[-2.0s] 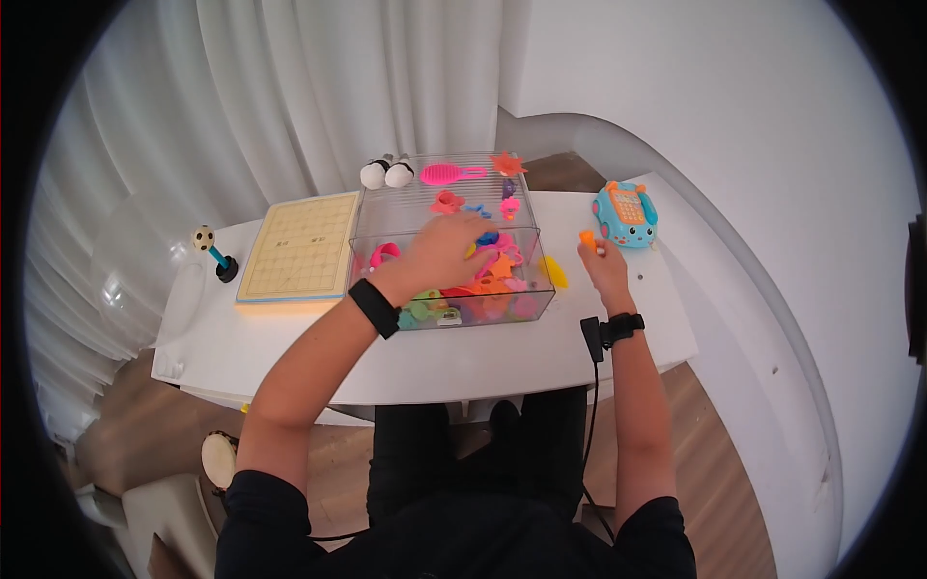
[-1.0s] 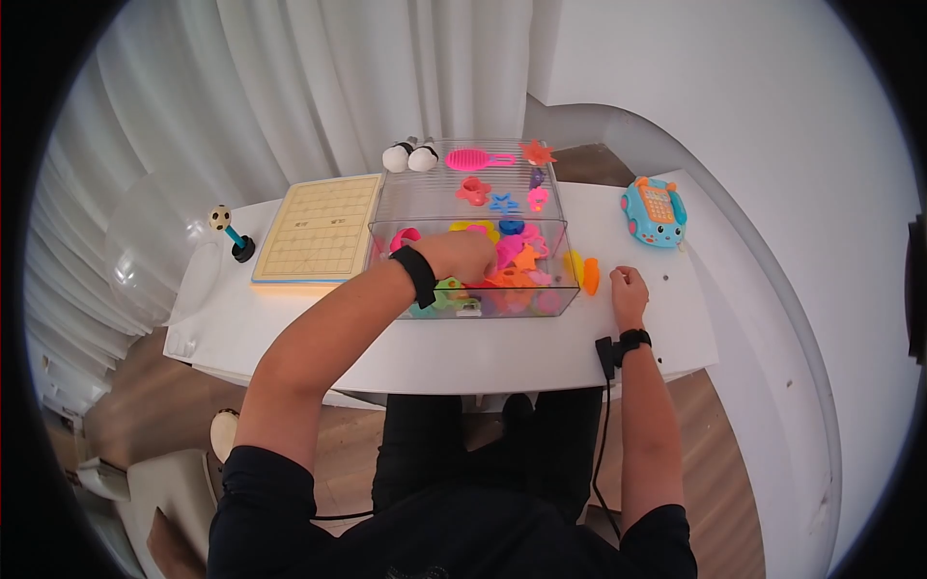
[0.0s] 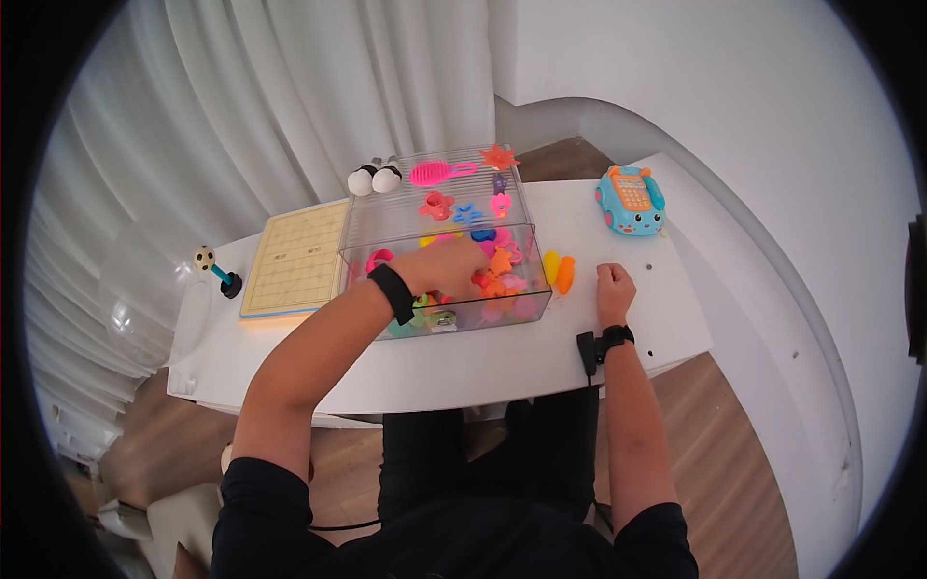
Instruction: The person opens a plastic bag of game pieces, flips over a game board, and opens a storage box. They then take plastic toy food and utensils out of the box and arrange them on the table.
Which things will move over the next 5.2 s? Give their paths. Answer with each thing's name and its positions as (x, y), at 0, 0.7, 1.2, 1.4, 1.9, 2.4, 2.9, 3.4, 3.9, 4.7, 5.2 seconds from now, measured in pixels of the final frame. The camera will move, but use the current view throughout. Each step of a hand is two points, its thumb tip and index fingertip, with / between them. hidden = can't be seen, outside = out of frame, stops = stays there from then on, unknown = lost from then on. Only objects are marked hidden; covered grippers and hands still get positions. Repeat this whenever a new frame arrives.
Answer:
red toy chili pepper: hidden (508, 240) (590, 264) (582, 271) (580, 281) stops
purple toy eggplant: hidden hidden hidden hidden hidden (468, 272) (477, 252) (542, 241) (600, 276) stops
left hand: (471, 290)/(473, 279) (512, 225)/(504, 223) (459, 268)/(461, 255) (447, 294)/(451, 283) (457, 299)/(453, 298) (455, 286)/(452, 272) (468, 265)/(469, 245) (487, 272)/(498, 241) (433, 269)/(432, 251) (348, 222)/(331, 214) (350, 223)/(352, 226)
right hand: (603, 267)/(601, 269) (512, 255)/(516, 234) (585, 271)/(594, 282) (577, 280)/(588, 289) (584, 276)/(591, 287) (590, 273)/(595, 284) (559, 245)/(554, 241) (552, 248)/(553, 243) (594, 281)/(609, 285) stops

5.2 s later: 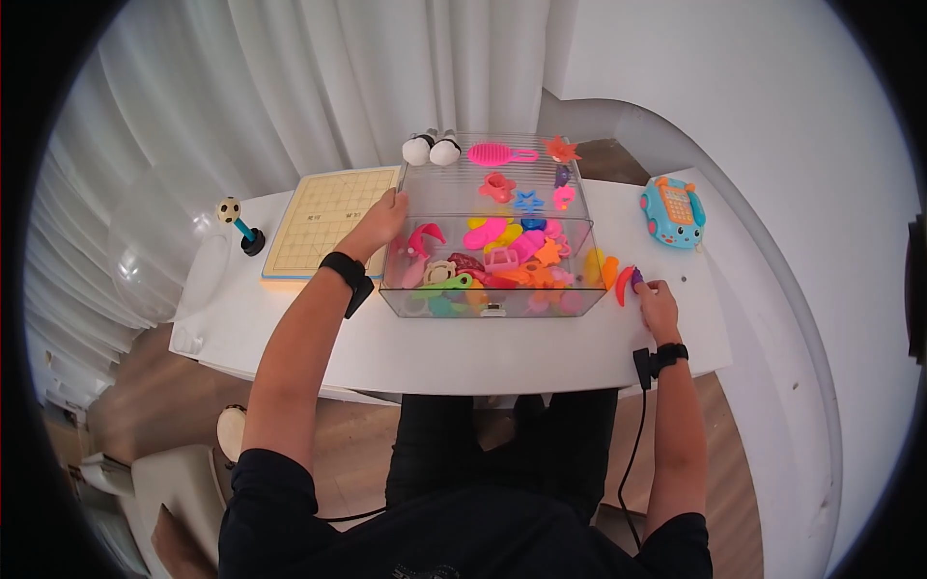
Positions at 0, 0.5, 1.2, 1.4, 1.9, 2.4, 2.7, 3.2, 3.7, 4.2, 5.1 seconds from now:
green toy spoon: (443, 285) (443, 285) (447, 275) (448, 272) (452, 263) (611, 290) (604, 306) (607, 308) stops
green toy knife: hidden hidden hidden hidden (445, 283) (445, 283) (445, 283) (445, 283) (458, 246) (474, 205) (646, 293)
right hand: (640, 286)/(648, 287) (650, 276)/(651, 279) (455, 277)/(469, 285) (466, 296)/(472, 293) (461, 278)/(471, 271) (610, 290)/(616, 291) (603, 307)/(606, 305) (472, 253)/(477, 240) (457, 279)/(460, 274) (493, 236)/(504, 231) (650, 298)/(663, 312)

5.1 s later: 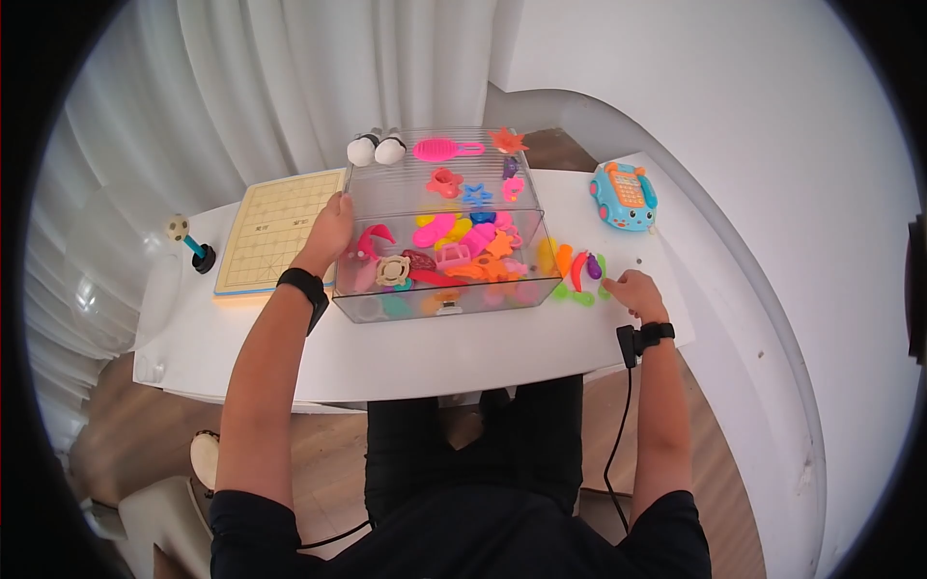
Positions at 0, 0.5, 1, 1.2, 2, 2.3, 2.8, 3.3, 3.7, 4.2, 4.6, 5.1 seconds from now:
red toy knife: (436, 278) (436, 278) (436, 278) (436, 278) hidden hidden (448, 210) (613, 280) (604, 280) stops
right hand: (607, 282)/(622, 295) (509, 237)/(512, 238) (484, 257)/(489, 261) (484, 258)/(487, 263) (429, 274)/(434, 274) (426, 269)/(432, 269) (450, 230)/(458, 222) (612, 276)/(616, 285) (606, 271)/(614, 281) (524, 264)/(531, 259) (505, 288)/(512, 278) (503, 289)/(511, 276)

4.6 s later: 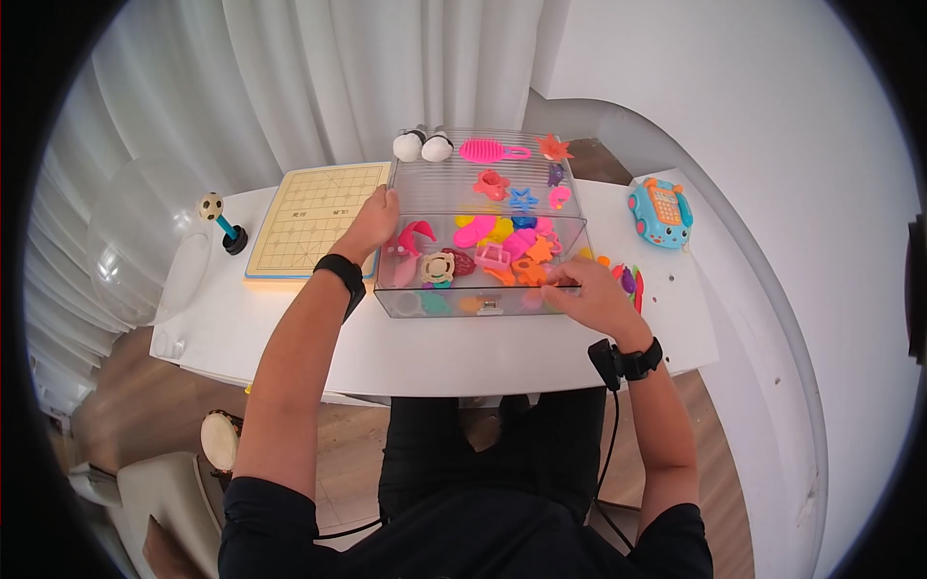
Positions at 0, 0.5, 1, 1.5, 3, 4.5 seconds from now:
clear plastic drawer of toys: (485, 265) (485, 265) (485, 265) (482, 265) (482, 243) (478, 219)
right hand: (548, 294)/(555, 285) (546, 295)/(554, 283) (547, 294)/(555, 286) (544, 298)/(554, 283) (546, 257)/(561, 251) (572, 240)/(583, 223)

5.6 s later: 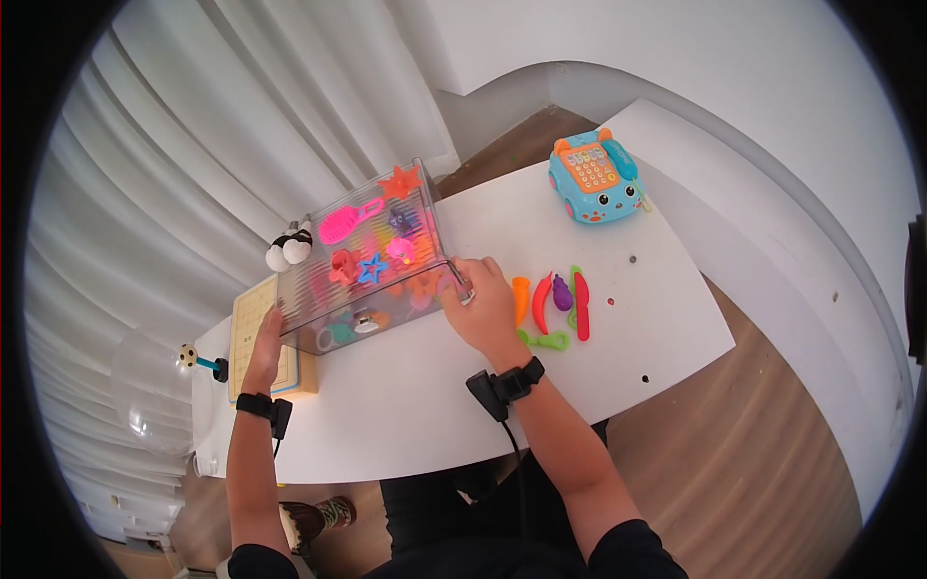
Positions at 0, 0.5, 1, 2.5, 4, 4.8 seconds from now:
orange toy carrot: (520, 298) (520, 298) (520, 298) hidden (511, 291) (412, 353)
yellow toy corn: hidden (504, 282) (504, 282) (481, 289) (418, 355) (396, 357)
left hand: (275, 309)/(285, 300) (273, 311)/(283, 304) (273, 312)/(283, 304) (408, 365)/(406, 347) (419, 371)/(406, 332) (396, 364)/(389, 330)
right hand: (449, 287)/(454, 265) (445, 287)/(456, 251) (444, 284)/(453, 254) (474, 302)/(500, 296) (502, 300)/(534, 299) (400, 356)/(435, 358)

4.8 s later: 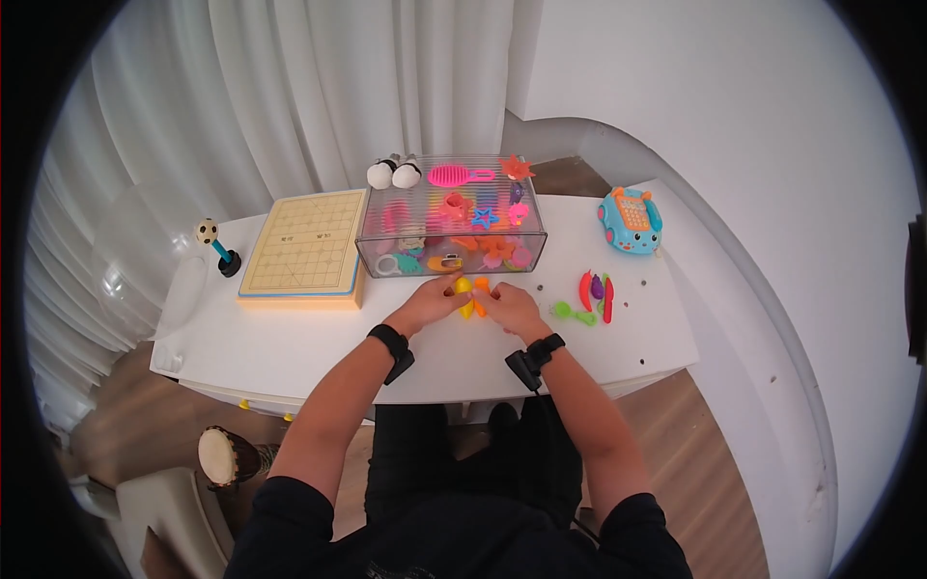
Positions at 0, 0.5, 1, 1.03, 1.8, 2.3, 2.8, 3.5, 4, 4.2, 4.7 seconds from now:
red toy chili pepper: (585, 289) (585, 289) (585, 287) (585, 288) (499, 298) stops
purple toy eggplant: (597, 287) (597, 287) (597, 287) (597, 287) (597, 287) (597, 287) (594, 277) (512, 294) stops
right hand: (475, 292)/(493, 306) (500, 286)/(508, 301) (592, 282)/(598, 290) (591, 283)/(597, 291) (501, 315)/(514, 315) (496, 310)/(510, 309) (589, 283)/(601, 285) (509, 304)/(523, 300) (508, 303)/(521, 296) (507, 304)/(519, 296) (598, 284)/(605, 285)

